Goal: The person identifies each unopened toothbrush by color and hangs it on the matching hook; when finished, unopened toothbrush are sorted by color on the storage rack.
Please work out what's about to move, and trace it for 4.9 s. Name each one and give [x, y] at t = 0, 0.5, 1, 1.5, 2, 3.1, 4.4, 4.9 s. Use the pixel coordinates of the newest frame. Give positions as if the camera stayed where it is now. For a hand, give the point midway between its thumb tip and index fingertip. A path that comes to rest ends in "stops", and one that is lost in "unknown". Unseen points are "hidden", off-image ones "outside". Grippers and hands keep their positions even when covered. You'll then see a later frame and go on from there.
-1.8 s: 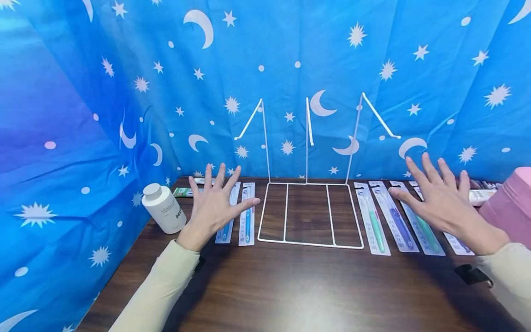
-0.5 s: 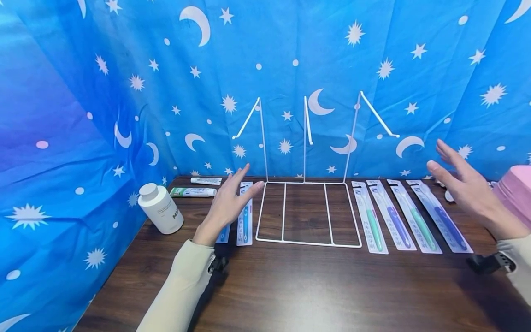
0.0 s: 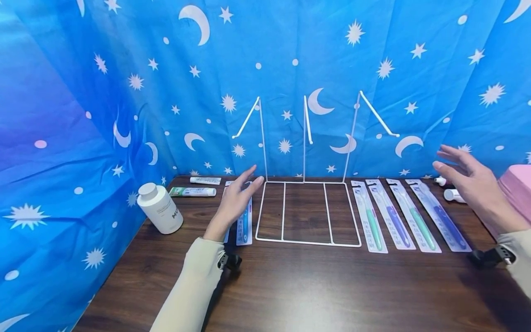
packaged purple toothbrush: [439, 215] [439, 215] [439, 215] [439, 215] [429, 214] [431, 208] [437, 190] [421, 186]
left hand: [262, 171] [267, 181] [268, 194] [266, 199] [266, 205] stops
right hand: [440, 155] [434, 163] [431, 168] [434, 179] [433, 185] [431, 186] [452, 160] [446, 152]

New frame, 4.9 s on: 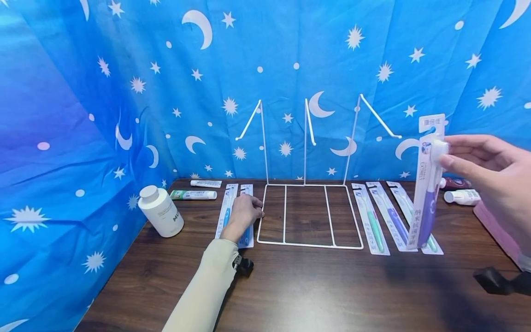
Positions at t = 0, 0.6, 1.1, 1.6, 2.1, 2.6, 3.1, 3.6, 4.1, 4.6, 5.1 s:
packaged purple toothbrush: [426, 183] [398, 186] [385, 181] [371, 164] [361, 154] [360, 147] [357, 142] [363, 136] stops
right hand: [446, 153] [415, 158] [403, 157] [392, 144] [384, 135] [379, 129] [377, 125] [388, 141] [408, 164] [413, 185] [407, 191]

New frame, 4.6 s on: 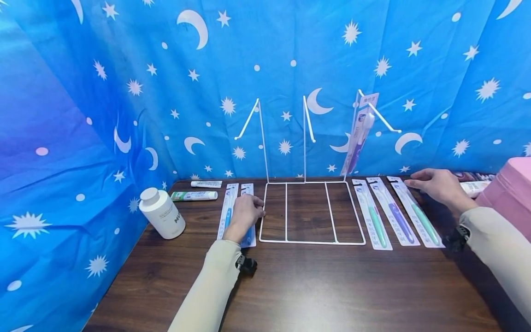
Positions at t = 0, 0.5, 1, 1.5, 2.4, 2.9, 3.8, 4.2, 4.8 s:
packaged green toothbrush: [415, 212] [415, 212] [415, 211] [422, 208] [426, 185] [423, 165] [344, 189] [330, 188] [321, 183]
right hand: [413, 179] [407, 186] [409, 189] [415, 181] [429, 154] [435, 133] [347, 160] [332, 161] [323, 159]

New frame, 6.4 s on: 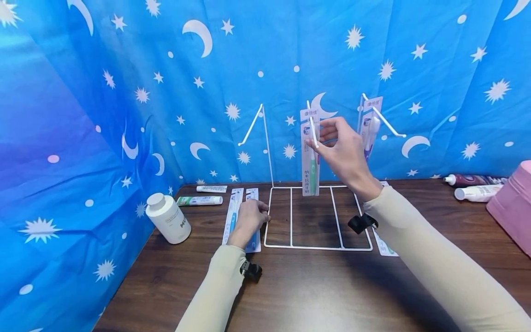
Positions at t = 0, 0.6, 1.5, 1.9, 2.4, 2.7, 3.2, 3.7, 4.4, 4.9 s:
packaged purple toothbrush: [405, 219] [405, 219] [405, 219] [405, 219] [405, 219] [405, 219] [408, 214] [410, 211] [417, 194] [418, 177]
right hand: [318, 133] [328, 139] [399, 152] [413, 162] [402, 181] [395, 187] [394, 189] [398, 186] [409, 166] [415, 151]

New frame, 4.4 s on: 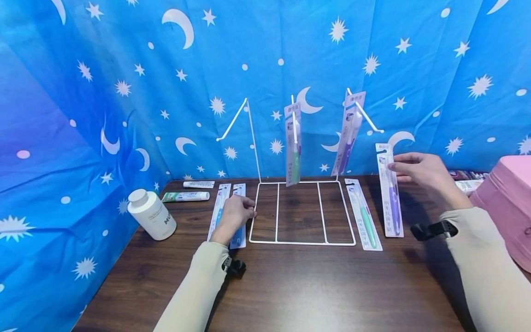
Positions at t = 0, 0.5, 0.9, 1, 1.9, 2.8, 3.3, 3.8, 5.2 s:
packaged purple toothbrush: [390, 190] [390, 173] [394, 161] [397, 160] [390, 186] [368, 164] [358, 152] [355, 147] [353, 141]
right hand: [393, 161] [398, 147] [405, 134] [410, 131] [402, 156] [378, 141] [369, 130] [368, 127] [380, 141]

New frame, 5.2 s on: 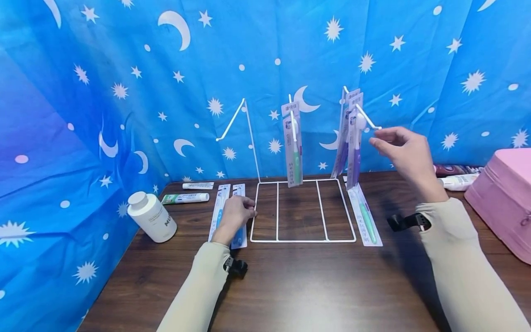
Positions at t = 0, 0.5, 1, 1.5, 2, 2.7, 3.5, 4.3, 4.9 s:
packaged green toothbrush: [363, 212] [363, 212] [363, 212] [363, 213] [362, 207] [369, 193] [380, 159] [337, 180] [287, 196]
right hand: [377, 137] [367, 159] [360, 178] [359, 186] [362, 182] [370, 164] [396, 130] [370, 142] [316, 159]

